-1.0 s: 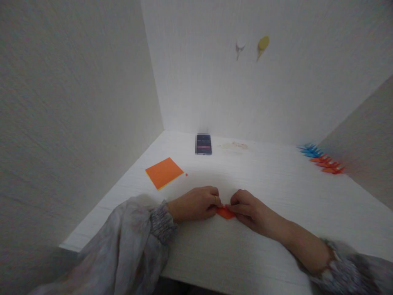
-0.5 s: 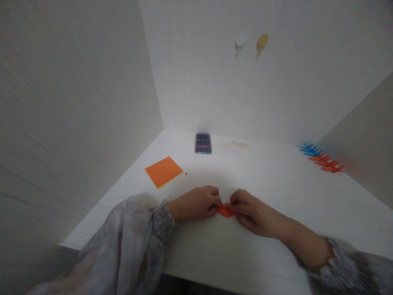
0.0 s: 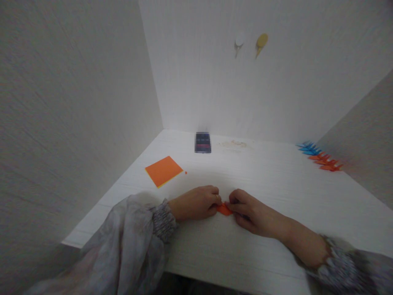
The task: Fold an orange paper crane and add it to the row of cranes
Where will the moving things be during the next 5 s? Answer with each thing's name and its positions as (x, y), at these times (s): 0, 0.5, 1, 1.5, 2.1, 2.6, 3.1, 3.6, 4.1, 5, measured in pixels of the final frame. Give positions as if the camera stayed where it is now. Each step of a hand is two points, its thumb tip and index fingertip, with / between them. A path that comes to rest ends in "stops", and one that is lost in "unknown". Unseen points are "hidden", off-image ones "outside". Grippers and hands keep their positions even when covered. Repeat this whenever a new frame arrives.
left hand: (217, 207)/(221, 209) (218, 210)/(222, 208) (217, 210)/(221, 209) (216, 209)/(222, 208) (217, 211)/(230, 206) (217, 211)/(230, 207) (218, 210)/(228, 206) (221, 209)/(227, 207) (223, 209)/(226, 205) (221, 212)/(226, 209)
right hand: (237, 216)/(228, 215) (237, 215)/(228, 216) (239, 215)/(227, 210) (234, 207)/(230, 208) (234, 208)/(228, 209) (231, 209)/(234, 213) (238, 205)/(240, 211) (236, 209)/(233, 211) (234, 209)/(234, 215) (245, 213)/(242, 221)

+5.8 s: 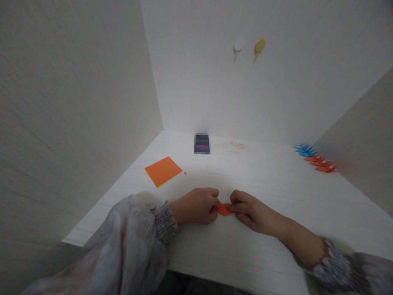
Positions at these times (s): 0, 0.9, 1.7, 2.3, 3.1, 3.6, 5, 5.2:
left hand: (215, 211)/(216, 212) (219, 212)/(222, 212) (221, 212)/(220, 215) (221, 211)/(217, 214) (221, 210)/(220, 210) (219, 209)/(219, 210) (223, 212)/(217, 209) (222, 211)/(217, 209)
right hand: (238, 212)/(227, 214) (225, 214)/(226, 214) (227, 209)/(224, 214) (226, 207)/(226, 212) (227, 207)/(227, 209) (228, 207)/(225, 209) (232, 225)/(229, 223) (237, 223)/(235, 224)

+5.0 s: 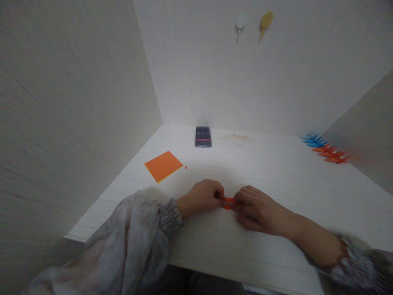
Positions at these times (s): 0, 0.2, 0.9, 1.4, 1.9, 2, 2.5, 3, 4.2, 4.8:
folded orange origami paper: (228, 203) (230, 203) (231, 202) (227, 202) (227, 202) (228, 203) (226, 202) (233, 196) (231, 208) (233, 206)
left hand: (229, 205)/(222, 202) (227, 205)/(222, 202) (229, 205)/(225, 201) (223, 204)/(225, 198) (231, 206)/(226, 197) (231, 206)/(227, 197) (229, 216)/(230, 201) (228, 196)/(230, 197) (228, 211)/(227, 204) (231, 209)/(229, 202)
right hand: (238, 218)/(236, 216) (244, 216)/(242, 217) (241, 215)/(228, 208) (241, 213)/(231, 211) (239, 213)/(229, 212) (240, 213)/(229, 210) (240, 211)/(230, 205) (240, 197)/(234, 199) (233, 202)/(233, 206) (234, 201)/(234, 205)

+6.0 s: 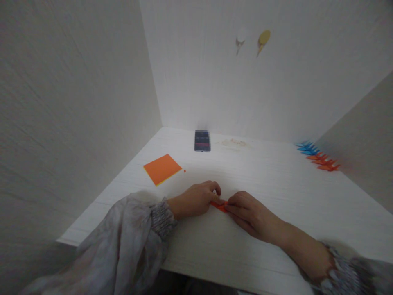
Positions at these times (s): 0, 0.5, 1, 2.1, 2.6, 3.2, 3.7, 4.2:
left hand: (214, 201)/(226, 206) (218, 204)/(228, 206) (216, 204)/(226, 208) (224, 207)/(225, 201) (224, 211)/(224, 209) (222, 202)/(224, 202) (225, 205)/(229, 207) (220, 205)/(224, 208)
right hand: (233, 215)/(222, 212) (234, 213)/(227, 215) (232, 212)/(230, 213) (231, 202)/(227, 206) (229, 205)/(229, 210) (232, 207)/(226, 209) (233, 214)/(227, 212) (232, 213)/(225, 214)

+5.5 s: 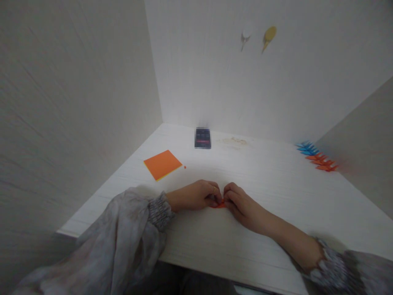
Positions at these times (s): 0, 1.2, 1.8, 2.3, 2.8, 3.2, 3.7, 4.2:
left hand: (217, 205)/(222, 208) (216, 203)/(220, 210) (217, 207)/(226, 207) (212, 211)/(218, 210) (214, 213)/(214, 210) (214, 213)/(216, 210) (214, 213)/(216, 210) (215, 217)/(215, 211)
right hand: (227, 202)/(225, 207) (228, 202)/(226, 205) (227, 202)/(226, 205) (228, 202)/(228, 206) (230, 201)/(227, 203) (234, 201)/(232, 202) (222, 199)/(229, 199) (224, 202)/(227, 201)

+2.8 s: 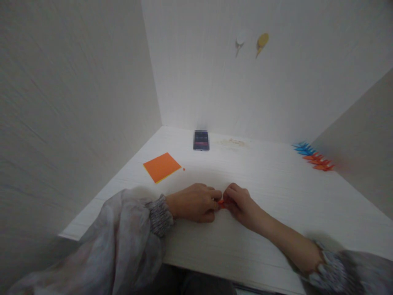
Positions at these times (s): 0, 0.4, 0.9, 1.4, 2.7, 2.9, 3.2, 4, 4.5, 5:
left hand: (213, 215)/(213, 212) (213, 215)/(215, 212) (213, 215)/(215, 212) (214, 219)/(214, 213) (212, 218)/(215, 216) (213, 219)/(214, 217) (213, 219)/(215, 217) (212, 215)/(212, 219) (219, 201)/(221, 192) (220, 202)/(218, 197)
right hand: (228, 203)/(226, 205) (233, 203)/(231, 204) (221, 201)/(228, 201) (223, 203)/(226, 202) (234, 210)/(227, 208) (236, 202)/(237, 209) (233, 214)/(222, 210) (233, 212)/(229, 216) (224, 209)/(226, 211) (228, 207)/(225, 210)

